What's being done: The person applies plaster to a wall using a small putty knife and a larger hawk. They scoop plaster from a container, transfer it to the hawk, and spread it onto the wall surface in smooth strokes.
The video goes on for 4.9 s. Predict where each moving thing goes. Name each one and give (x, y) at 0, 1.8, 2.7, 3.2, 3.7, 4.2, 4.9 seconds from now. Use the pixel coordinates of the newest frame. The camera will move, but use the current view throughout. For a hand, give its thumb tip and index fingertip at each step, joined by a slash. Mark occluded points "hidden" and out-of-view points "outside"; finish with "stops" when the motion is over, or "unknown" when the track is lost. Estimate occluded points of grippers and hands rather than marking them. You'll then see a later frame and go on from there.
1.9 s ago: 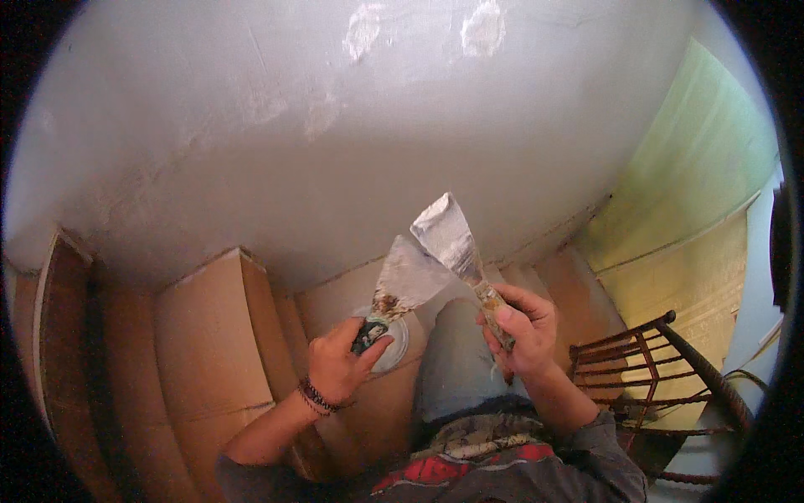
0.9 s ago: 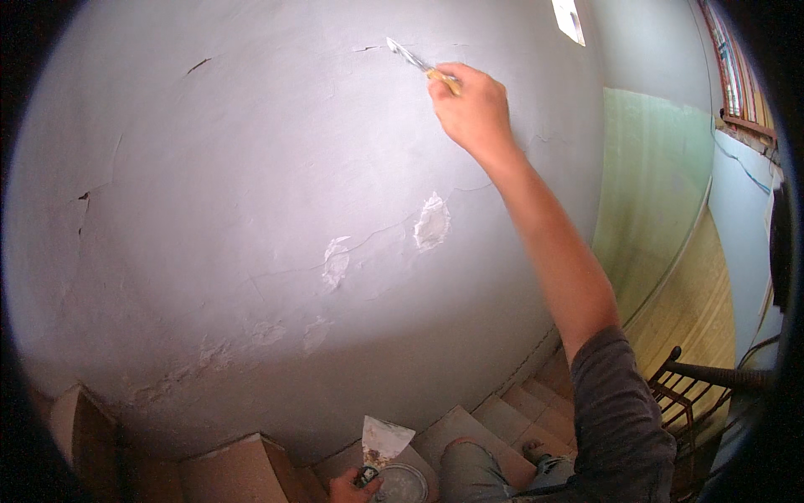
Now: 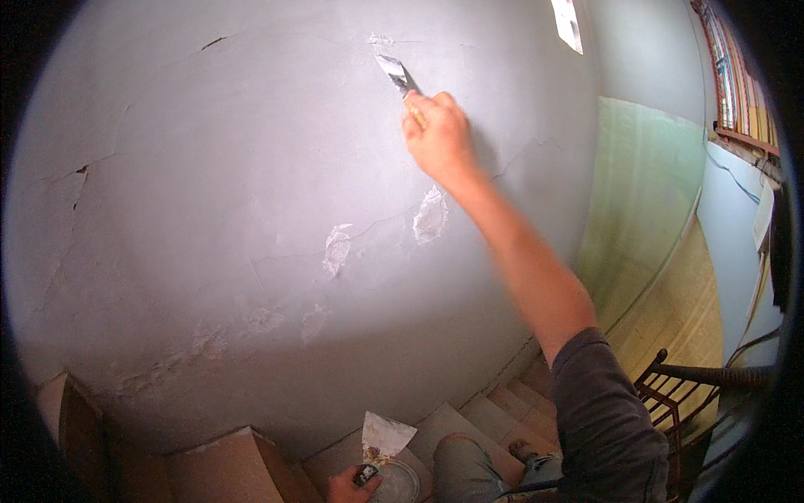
narrow putty knife with wooden handle: (406, 86) (404, 79) (420, 24) (383, 21) (369, 10) (406, 10) (417, 17)
right hand: (410, 111)/(416, 94) (408, 99)/(413, 86) outside/(423, 12) outside/(364, 11) outside outside/(433, 5) (436, 21)/(435, 9)

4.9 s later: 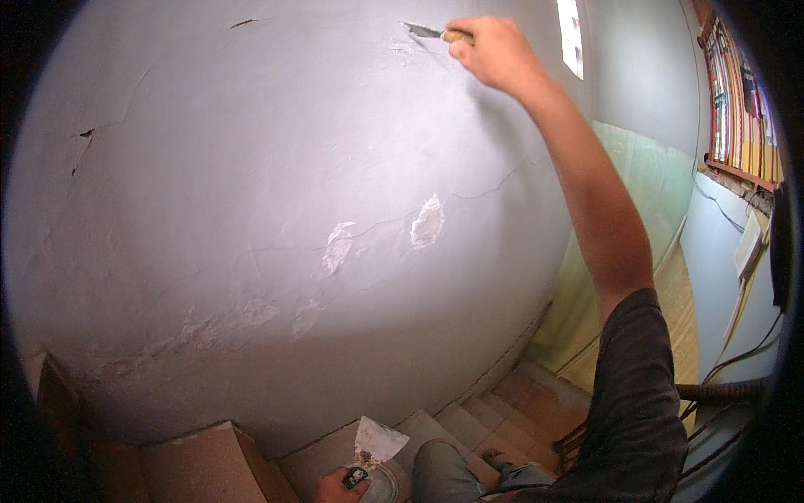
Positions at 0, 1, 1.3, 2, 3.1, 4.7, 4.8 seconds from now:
narrow putty knife with wooden handle: (440, 34) (434, 74) (440, 76) (510, 100) (488, 73) (486, 95) (488, 99)
wide scraper with green-black handle: (368, 456) (364, 457) (364, 458) (345, 445) (379, 449) stops
left hand: (369, 476)/(357, 467) (362, 475)/(351, 467) (364, 477)/(352, 467) (349, 466)/(341, 460) (385, 467)/(377, 461) (387, 475)/(374, 466) (388, 476)/(374, 467)
right hand: (457, 40)/(457, 29) (449, 94)/(445, 70) (452, 101)/(448, 79) (517, 118)/(519, 108) (488, 85)/(489, 87) (489, 109)/(489, 99) (496, 109)/(496, 103)

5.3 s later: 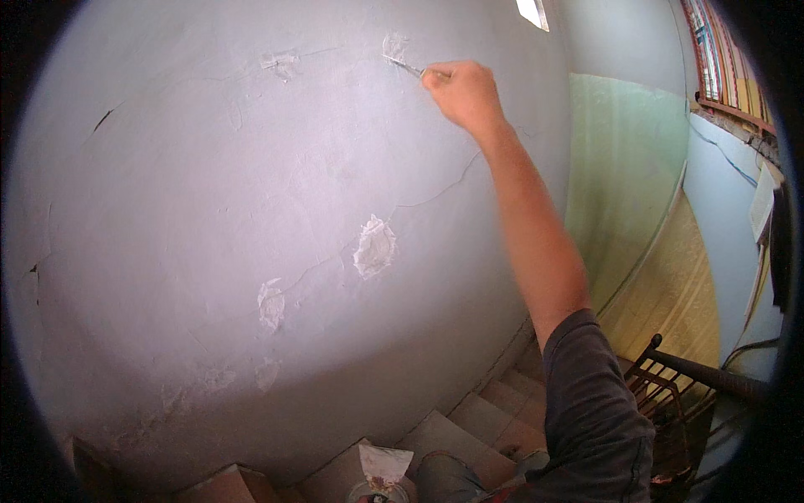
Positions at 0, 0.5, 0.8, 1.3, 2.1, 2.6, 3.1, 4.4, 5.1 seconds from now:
narrow putty knife with wooden handle: (417, 72) (411, 58) (412, 60) (418, 60) (429, 57) (303, 106) (162, 148) (144, 158) (133, 164)
wide scraper with green-black handle: (381, 477) (381, 477) (384, 473) (385, 475) (387, 475) (360, 473) (347, 474) (330, 477) (335, 476)
left hand: (389, 497)/(377, 489) (387, 495)/(377, 490) (388, 494)/(377, 489) (390, 494)/(379, 488) (392, 492)/(383, 488) (367, 490)/(357, 486) (351, 492)/(344, 486) (342, 492)/(336, 487) (345, 491)/(337, 485)
right hand: (431, 76)/(434, 80) (425, 60)/(426, 59) (421, 66)/(423, 67) (425, 69)/(426, 67) (437, 56)/(443, 68) (354, 94)/(331, 107) (192, 147)/(179, 151) (156, 196)/(157, 154) (144, 210)/(144, 169)

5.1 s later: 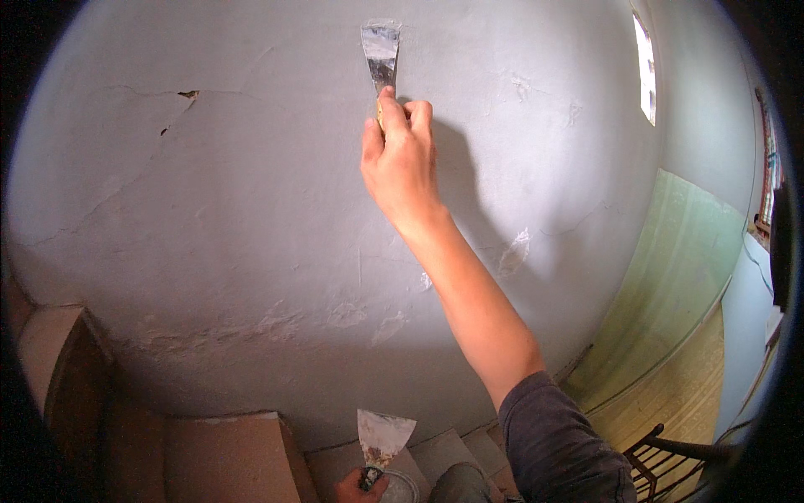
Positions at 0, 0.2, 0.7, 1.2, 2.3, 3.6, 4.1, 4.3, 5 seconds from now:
narrow putty knife with wooden handle: (383, 84) (386, 99) (377, 75) (405, 73) (437, 242) (493, 439) (482, 443) (466, 442) (374, 478)
wide scraper with green-black handle: (377, 454) (375, 455) (378, 453) (376, 452) (383, 452) (407, 482) (400, 476) (363, 438) (349, 423)
left hand: (383, 471)/(373, 465) (386, 474)/(374, 466) (386, 470)/(376, 463) (385, 470)/(375, 462) (395, 476)/(382, 472) (388, 498)/(376, 490) (382, 491)/(372, 483) (362, 469)/(352, 462) (347, 447)/(337, 442)
right hand: (372, 128)/(389, 96) (389, 132)/(404, 97) (360, 117)/(379, 88) (392, 110)/(412, 82) (493, 258)/(444, 250) (520, 431)/(503, 428) (497, 448)/(489, 435) (478, 453)/(472, 442) (386, 483)/(382, 480)

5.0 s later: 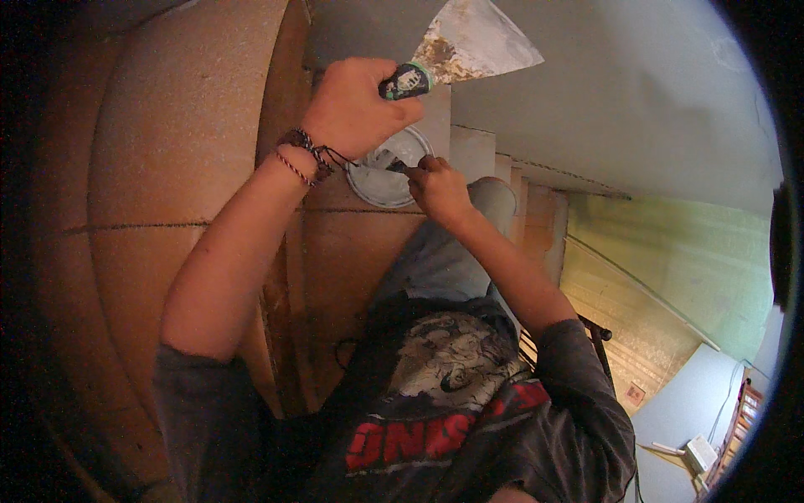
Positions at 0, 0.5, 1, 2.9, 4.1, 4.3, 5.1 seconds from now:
narrow putty knife with wooden handle: (402, 167) (412, 171) (458, 177) (595, 191) (613, 199) (610, 208) (591, 203)
wide scraper with green-black handle: (437, 63) (438, 66) (414, 58) (449, 113) (499, 110) (494, 115) (468, 78)
left hand: (413, 104)/(395, 89) (415, 106)/(395, 94) (401, 96)/(380, 87) (431, 155)/(414, 155) (489, 142)/(475, 115) (460, 124)/(467, 94) (430, 82)/(443, 57)
right hand: (414, 183)/(411, 175) (425, 178)/(421, 172) (481, 179)/(469, 178) (610, 225)/(596, 197) (631, 251)/(619, 215) (629, 253)/(615, 220) (617, 244)/(594, 213)

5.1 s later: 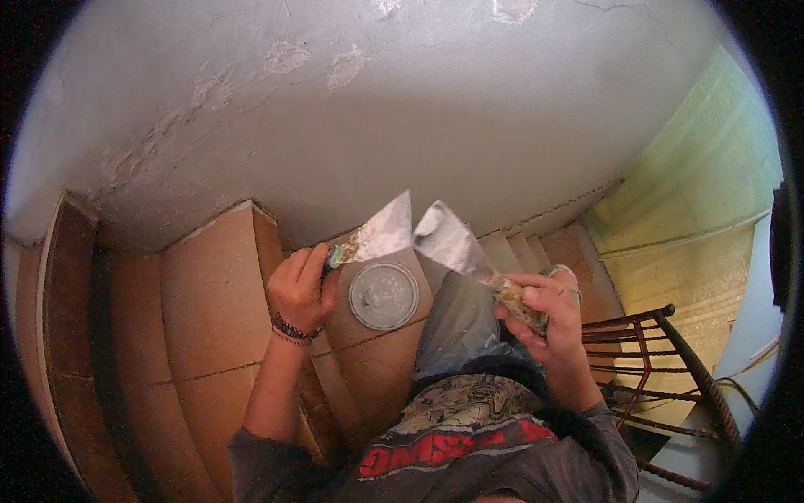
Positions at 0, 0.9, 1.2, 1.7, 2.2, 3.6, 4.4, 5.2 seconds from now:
narrow putty knife with wooden handle: (487, 274) (474, 224) (538, 144) hidden hidden hidden hidden outside
wide scraper with green-black handle: (353, 248) (394, 255) (374, 242) (393, 234) (388, 241) stops
left hand: (333, 266)/(327, 247) (390, 290)/(374, 294) (389, 260)/(392, 271) (413, 254)/(417, 265) (410, 261)/(412, 269) stops
right hand: (529, 290)/(501, 277) (523, 245)/(496, 232) (582, 161)/(542, 156) unknown

